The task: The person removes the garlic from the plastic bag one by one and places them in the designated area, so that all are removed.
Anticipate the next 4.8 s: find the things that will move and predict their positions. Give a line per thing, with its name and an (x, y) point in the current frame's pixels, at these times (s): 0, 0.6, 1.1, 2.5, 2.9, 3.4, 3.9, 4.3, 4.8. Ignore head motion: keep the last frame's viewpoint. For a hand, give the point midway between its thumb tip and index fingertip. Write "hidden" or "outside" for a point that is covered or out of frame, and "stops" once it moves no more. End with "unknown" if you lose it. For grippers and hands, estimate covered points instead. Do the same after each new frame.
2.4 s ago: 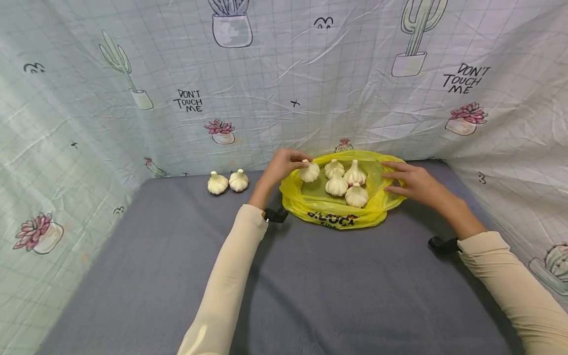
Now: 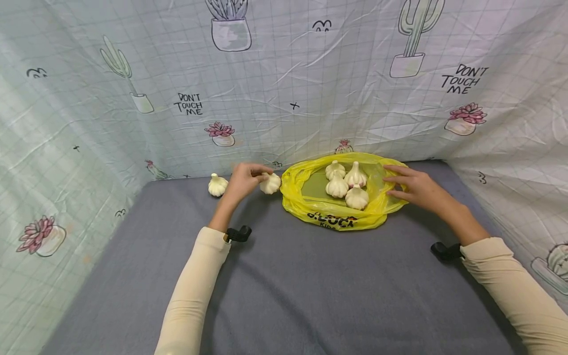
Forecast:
white garlic bulb: (271, 183) (266, 180) (263, 181) stops
left hand: (269, 174) (265, 173) (262, 173) (260, 175) (258, 175) (265, 172) (293, 174) (316, 178) (348, 184)

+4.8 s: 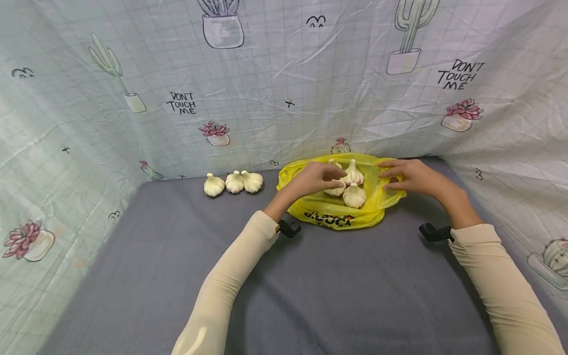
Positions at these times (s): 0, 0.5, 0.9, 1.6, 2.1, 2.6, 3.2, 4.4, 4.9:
white garlic bulb: (354, 196) (354, 196) (355, 198) (356, 198) (352, 195) (347, 196) (332, 194) (289, 197) (273, 199)
left hand: (343, 182) (357, 185) (357, 187) (361, 188) (358, 184) (352, 185) (335, 184) (291, 186) (274, 189)

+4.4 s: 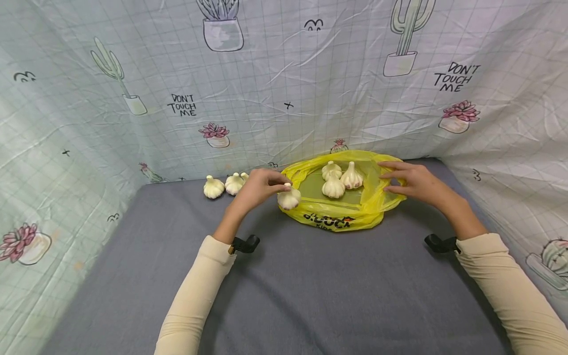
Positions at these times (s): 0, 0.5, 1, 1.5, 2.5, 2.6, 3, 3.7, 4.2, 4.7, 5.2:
white garlic bulb: (288, 198) (272, 200) (263, 203) (256, 201) (237, 200) (235, 200) (225, 200) (208, 201) (201, 201) (199, 199) (203, 203)
left hand: (290, 187) (273, 190) (264, 192) (256, 191) (239, 188) (237, 188) (225, 188) (209, 188) (201, 189) (198, 188) (200, 193)

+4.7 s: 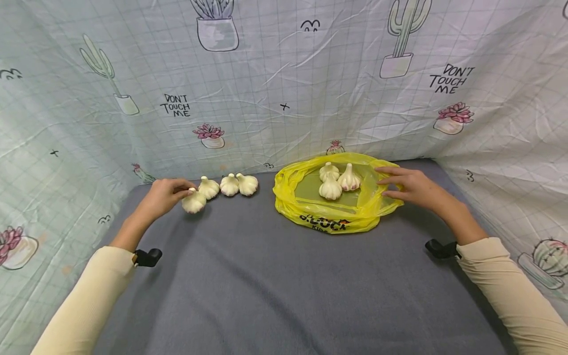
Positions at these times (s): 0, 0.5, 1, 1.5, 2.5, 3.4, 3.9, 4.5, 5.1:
left hand: (193, 190) (195, 194) (197, 197) (203, 192) (266, 193) (292, 187) (312, 180) (324, 175) (335, 175)

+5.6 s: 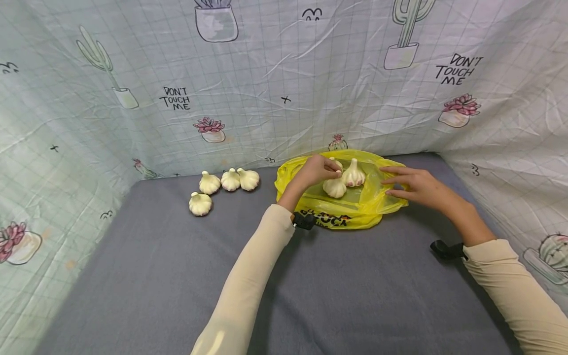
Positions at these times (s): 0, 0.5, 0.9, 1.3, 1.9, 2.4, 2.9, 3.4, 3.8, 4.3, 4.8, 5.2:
white garlic bulb: (335, 186) (335, 188) (334, 191) (331, 189) (325, 188) (312, 189) (300, 190) (285, 195) (276, 196) (263, 200) (249, 198) (243, 195)
left hand: (340, 174) (344, 178) (345, 181) (342, 177) (332, 177) (321, 179) (306, 181) (290, 185) (281, 185) (267, 189) (251, 189) (243, 188)

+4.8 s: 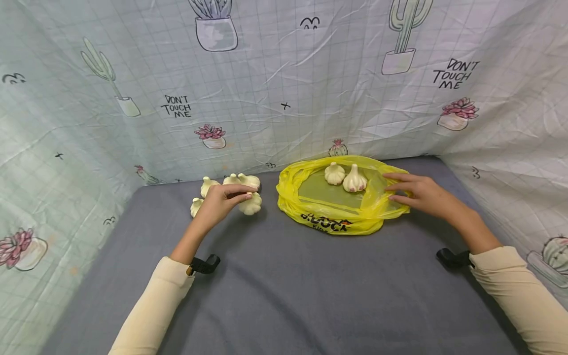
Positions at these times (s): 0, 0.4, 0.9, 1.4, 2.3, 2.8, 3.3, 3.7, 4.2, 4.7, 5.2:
white garlic bulb: (250, 203) (244, 200) (235, 202) (231, 202) stops
left hand: (252, 194) (243, 193) (232, 194) (226, 195) (219, 194) (219, 194) (218, 193) (229, 187) (272, 178) (318, 165) (333, 163)

